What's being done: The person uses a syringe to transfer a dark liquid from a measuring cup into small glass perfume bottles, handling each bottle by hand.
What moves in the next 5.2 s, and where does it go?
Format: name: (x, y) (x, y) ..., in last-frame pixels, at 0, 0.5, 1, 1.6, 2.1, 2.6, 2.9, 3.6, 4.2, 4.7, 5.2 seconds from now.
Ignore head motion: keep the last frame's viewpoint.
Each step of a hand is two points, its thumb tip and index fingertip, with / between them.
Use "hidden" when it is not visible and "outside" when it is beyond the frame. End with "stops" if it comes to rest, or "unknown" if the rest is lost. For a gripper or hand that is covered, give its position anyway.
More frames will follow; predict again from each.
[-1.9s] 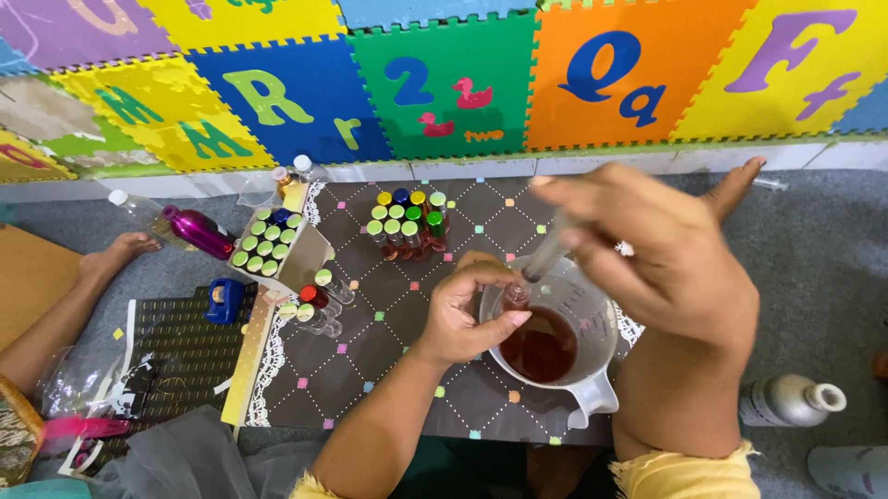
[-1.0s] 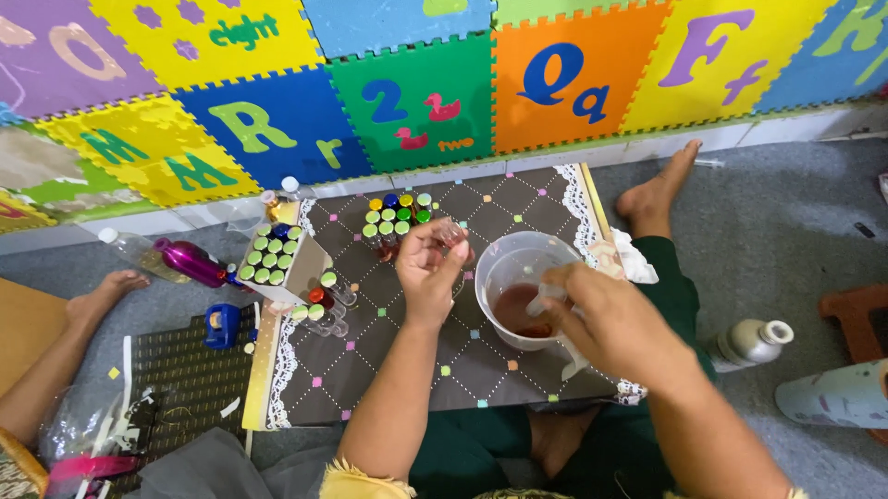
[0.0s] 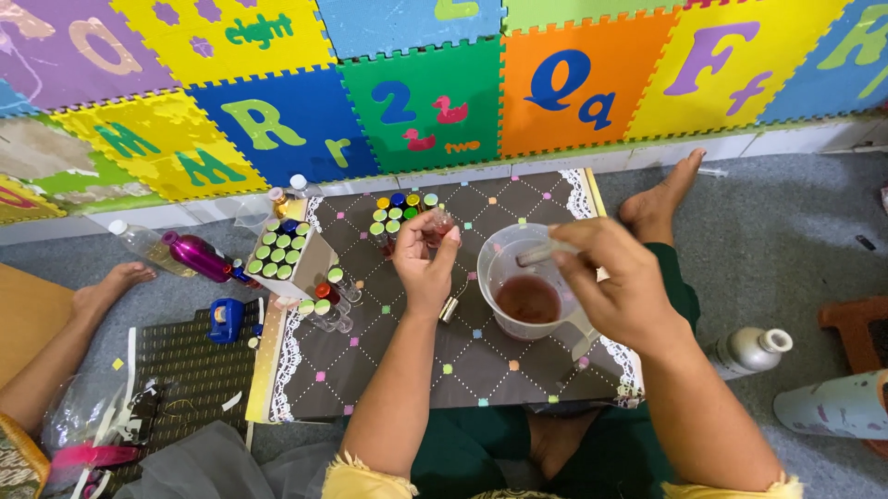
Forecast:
clear plastic syringe: (545, 251) (513, 239) (503, 282) (516, 261) (529, 241) (525, 222) (527, 195) (518, 191) (514, 198) stops
small glass perfume bottle: (437, 229) (438, 240) (443, 247) (473, 272) (469, 265) (482, 265) (486, 262) (491, 261) stops
left hand: (456, 231)/(436, 215) (462, 242)/(442, 224) (460, 252)/(437, 232) (488, 285)/(474, 258) (483, 276)/(470, 251) (488, 277)/(481, 251) (492, 274)/(488, 248) (498, 275)/(492, 247) stops
right hand: (557, 252)/(545, 230) (519, 252)/(505, 223) (502, 292)/(499, 284) (510, 294)/(508, 296) (535, 246)/(533, 236) (525, 232)/(510, 211) (523, 212)/(510, 174) (517, 202)/(500, 156) (513, 204)/(494, 163) (516, 204)/(490, 174) (516, 209)/(496, 166)

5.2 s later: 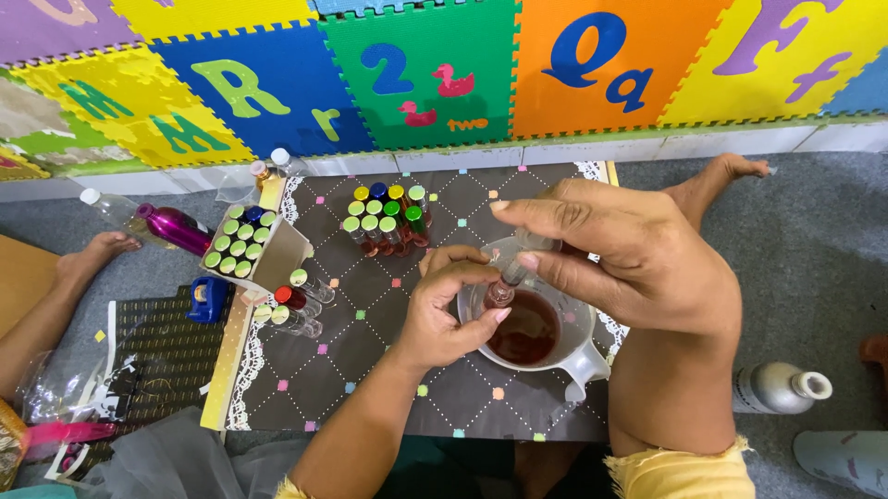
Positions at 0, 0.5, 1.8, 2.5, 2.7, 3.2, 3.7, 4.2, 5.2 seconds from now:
clear plastic syringe: (527, 252) (526, 251) (542, 280) (541, 304) (541, 311) (567, 258) (562, 252) (544, 247) (535, 252)
small glass perfume bottle: (499, 294) (497, 294) (483, 284) (496, 281) (498, 279) (499, 292) (503, 293) (510, 295) (511, 296)
left hand: (505, 312)/(499, 279) (504, 313)/(496, 277) (495, 302)/(483, 265) (513, 295)/(500, 260) (514, 295)/(501, 261) (508, 304)/(500, 275) (509, 306)/(507, 278) (515, 311)/(507, 277) (518, 312)/(509, 277)
right hand: (530, 262)/(507, 206) (532, 256)/(504, 214) (555, 287)/(530, 280) (541, 337)/(539, 330) (551, 328)/(548, 323) (580, 253)/(556, 235) (555, 273)/(536, 228) (536, 261)/(516, 218) (533, 263)/(514, 226)

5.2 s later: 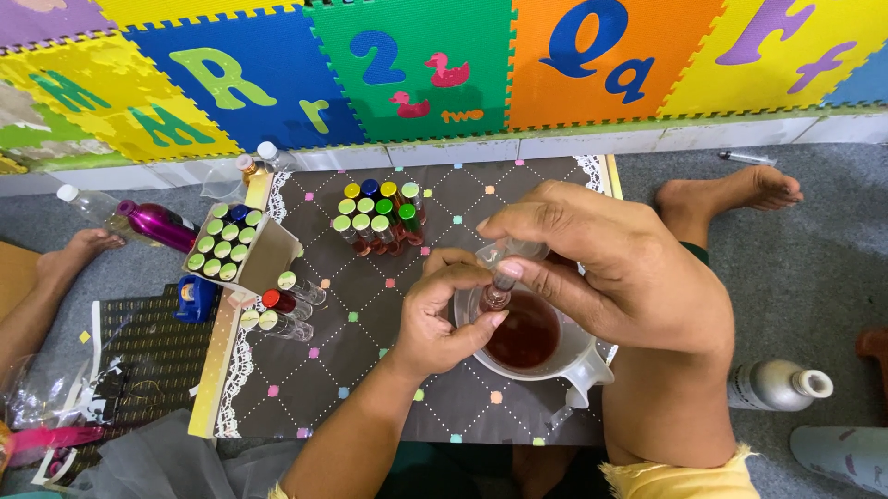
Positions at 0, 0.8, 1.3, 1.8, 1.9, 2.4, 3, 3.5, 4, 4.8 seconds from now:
clear plastic syringe: (512, 259) (508, 265) (549, 241) (516, 303) (519, 302) (537, 296) (566, 243) (551, 257) (545, 262) (539, 257)
small glass perfume bottle: (494, 298) (492, 299) (468, 287) (464, 277) (467, 278) (473, 278) (499, 292) stops
left hand: (501, 314)/(491, 279) (499, 315)/(490, 280) (475, 299)/(470, 267) (475, 293)/(463, 258) (475, 293)/(462, 259) (485, 297)/(471, 264) (509, 309)/(500, 275) stops
right hand: (509, 271)/(489, 231) (512, 274)/(488, 242) (558, 236)/(539, 210) (515, 314)/(505, 310) (516, 322)/(511, 321) (539, 308)/(524, 297) (580, 244)/(555, 224) (546, 268)/(525, 219) (539, 274)/(517, 216) (534, 268)/(517, 216)

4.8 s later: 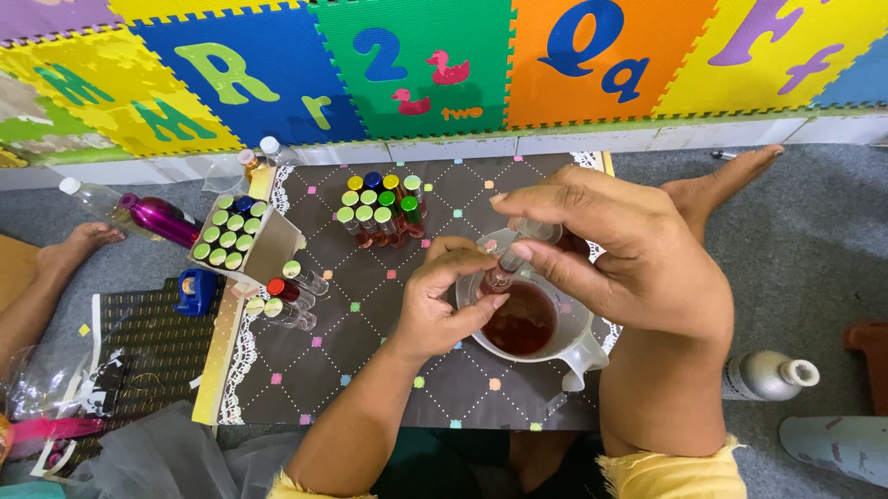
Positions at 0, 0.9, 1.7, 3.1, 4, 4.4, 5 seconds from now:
clear plastic syringe: (523, 243) (524, 247) (552, 238) hidden (564, 235) (552, 231) (537, 238)
small glass perfume bottle: (495, 281) (497, 282) (479, 278) (460, 256) (501, 282) stops
left hand: (501, 299)/(495, 261) (504, 299)/(496, 262) (489, 293)/(481, 261) (477, 261)/(457, 238) (508, 296)/(503, 266) stops
right hand: (519, 252)/(503, 205) (527, 245)/(508, 206) (552, 242)/(537, 209) (523, 310)/(520, 315) (559, 247)/(554, 221) (553, 232)/(535, 192) (540, 242)/(517, 193)

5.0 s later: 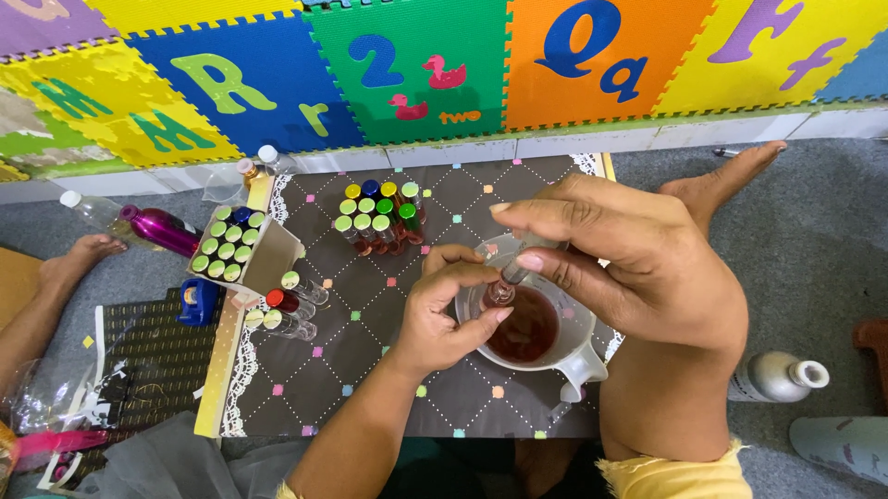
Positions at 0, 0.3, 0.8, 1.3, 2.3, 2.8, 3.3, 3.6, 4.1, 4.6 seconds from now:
clear plastic syringe: (527, 258) (525, 261) (524, 262) (519, 257) (526, 234) (527, 226) (531, 220) (566, 212) (447, 389) (494, 320)
small glass perfume bottle: (498, 294) (497, 294) (497, 293) (496, 290) (471, 276) (470, 280) (463, 284) (417, 264) (393, 218) (423, 254)
left hand: (504, 311)/(497, 276) (504, 309)/(495, 273) (504, 309)/(495, 273) (502, 305)/(494, 270) (484, 294)/(473, 263) (485, 299)/(473, 267) (484, 302)/(470, 268) (432, 270)/(411, 245) (411, 224)/(383, 205) (445, 262)/(425, 241)
right hand: (531, 262)/(505, 210) (538, 248)/(495, 214) (537, 255)/(498, 220) (540, 245)/(497, 216) (515, 248)/(520, 212) (515, 228)/(512, 205) (519, 237)/(505, 206) (569, 204)/(579, 186) (462, 483)/(438, 430) (474, 373)/(472, 339)

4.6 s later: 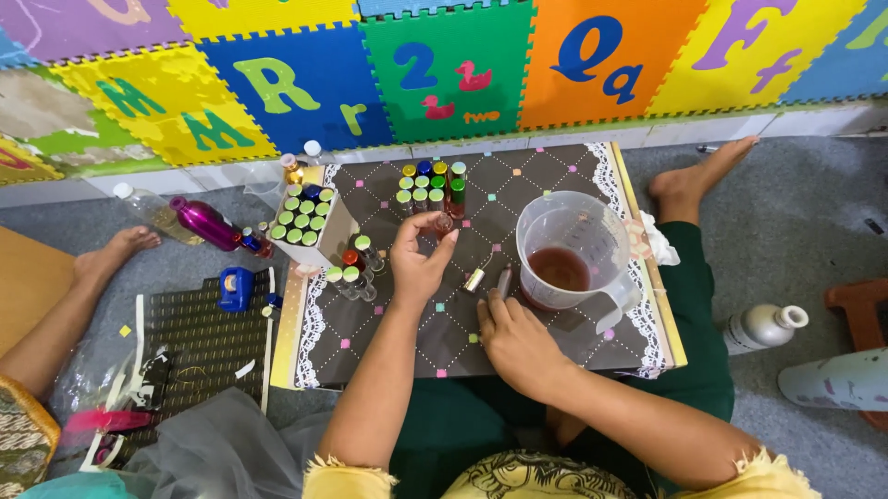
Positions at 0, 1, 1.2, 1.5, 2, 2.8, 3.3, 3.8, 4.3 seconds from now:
small glass perfume bottle: (437, 226) (441, 240) (456, 240) (458, 242) (454, 240) (454, 234) (455, 240) (448, 237) (444, 235)
gold bottle cap: (475, 280) (457, 256) (468, 241) (460, 227) (445, 226) (452, 220) (455, 226) (451, 223) (446, 222)
left hand: (457, 233)/(439, 213) (467, 239)/(449, 227) (477, 246)/(461, 234) (477, 244)/(456, 232) (471, 237)/(457, 231) (462, 238)/(452, 217) (456, 247)/(445, 214) (460, 244)/(437, 209) (461, 241)/(435, 209)
right hand: (485, 337)/(483, 305) (476, 279)/(459, 275) (479, 240)/(470, 222) (471, 226)/(468, 211) (459, 228)/(454, 214) (444, 240)/(467, 197) (448, 247)/(473, 204) (459, 257)/(479, 202) (457, 258)/(471, 213)

